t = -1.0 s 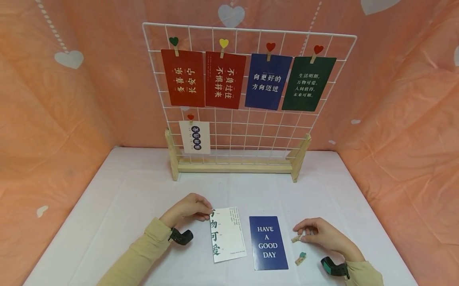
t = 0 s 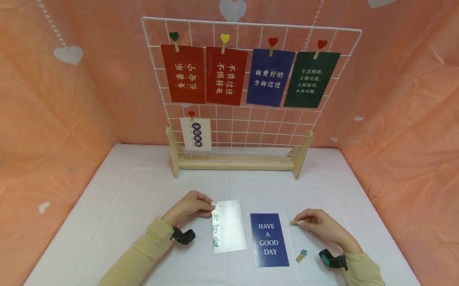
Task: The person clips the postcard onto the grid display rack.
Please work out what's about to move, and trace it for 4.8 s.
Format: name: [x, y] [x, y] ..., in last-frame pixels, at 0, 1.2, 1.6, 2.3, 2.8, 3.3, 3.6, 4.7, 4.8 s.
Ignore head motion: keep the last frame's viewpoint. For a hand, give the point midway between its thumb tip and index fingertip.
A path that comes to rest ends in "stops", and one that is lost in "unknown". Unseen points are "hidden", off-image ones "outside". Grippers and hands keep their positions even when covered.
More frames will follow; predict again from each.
white postcard with green calligraphy: [229, 226] [225, 210] [223, 207] [224, 195] [222, 187] [226, 178] [228, 173] [226, 153] [227, 151]
white heart wooden clip: [296, 222] [285, 201] [280, 200] [273, 187] [266, 178] [258, 172] [253, 165] [246, 143] [245, 142]
left hand: [211, 208] [208, 193] [207, 190] [206, 180] [206, 172] [210, 163] [212, 158] [211, 139] [211, 138]
right hand: [295, 223] [283, 200] [280, 198] [272, 186] [263, 177] [254, 168] [250, 162] [245, 140] [245, 139]

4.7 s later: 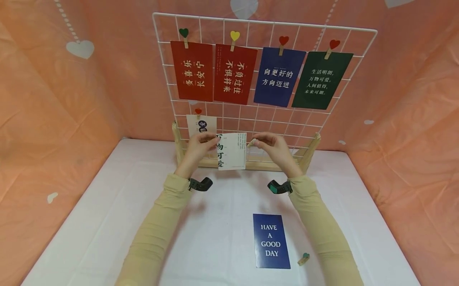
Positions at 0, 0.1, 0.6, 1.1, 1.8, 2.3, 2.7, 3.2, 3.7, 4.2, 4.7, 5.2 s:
white postcard with green calligraphy: [232, 152] [232, 150] [236, 144] [238, 141] [242, 137] [240, 136] [241, 136] [242, 136] stops
white heart wooden clip: [252, 143] [251, 141] [250, 136] [250, 133] [252, 123] [252, 120] [251, 118] [249, 118] [246, 118] stops
left hand: [216, 138] [217, 137] [220, 129] [224, 126] [227, 124] [227, 123] stops
right hand: [251, 140] [251, 138] [249, 133] [250, 129] [252, 120] [253, 116] [252, 115] [249, 114] [247, 113] [245, 114] stops

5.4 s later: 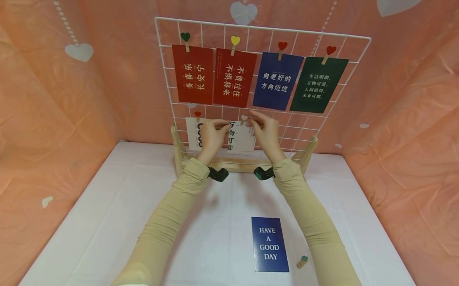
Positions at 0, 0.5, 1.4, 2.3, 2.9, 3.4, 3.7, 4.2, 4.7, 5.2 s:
left hand: [228, 122] [226, 123] [231, 147] [243, 181] [248, 199] [251, 207] [250, 210] [249, 215] [250, 218] [251, 218]
right hand: [245, 115] [254, 118] [269, 148] [288, 183] [298, 203] [302, 219] [304, 222] [304, 227] [302, 230] [301, 232]

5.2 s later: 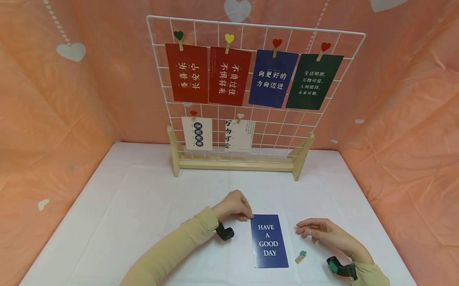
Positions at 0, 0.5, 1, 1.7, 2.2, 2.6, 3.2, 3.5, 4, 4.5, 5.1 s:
blue HAVE A GOOD DAY postcard: [269, 241] [269, 239] [266, 233] [266, 233] [266, 233] [266, 233] [266, 232] [264, 228] [264, 218] [263, 214] [261, 210]
teal heart wooden clip: [301, 257] [301, 257] [301, 257] [301, 256] [300, 255] [299, 253] [297, 241] [296, 233] [292, 223] [288, 217] [287, 207]
left hand: [249, 217] [249, 216] [247, 212] [246, 211] [246, 211] [246, 212] [246, 210] [246, 207] [245, 200] [244, 197] [243, 192]
right hand: [299, 229] [300, 231] [300, 239] [303, 249] [300, 251] [299, 249] [296, 239] [295, 230] [292, 219] [288, 215] [286, 206]

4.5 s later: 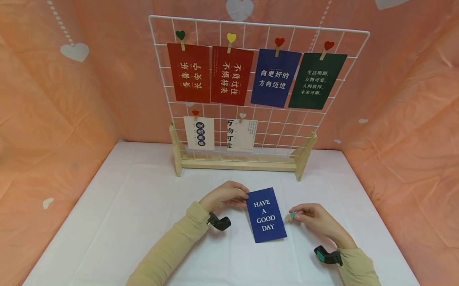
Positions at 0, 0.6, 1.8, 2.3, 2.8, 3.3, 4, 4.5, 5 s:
blue HAVE A GOOD DAY postcard: [265, 214] [263, 210] [263, 181] [267, 170] [270, 160] [272, 153] [273, 144] [273, 141] [272, 138]
teal heart wooden clip: [290, 217] [289, 208] [282, 185] [282, 175] [284, 161] [287, 149] [283, 139] [286, 127] [284, 124]
left hand: [246, 197] [245, 192] [248, 164] [252, 153] [257, 145] [260, 138] [261, 130] [263, 126] [263, 124]
right hand: [290, 215] [288, 206] [282, 183] [283, 173] [285, 160] [289, 148] [286, 138] [288, 124] [285, 121]

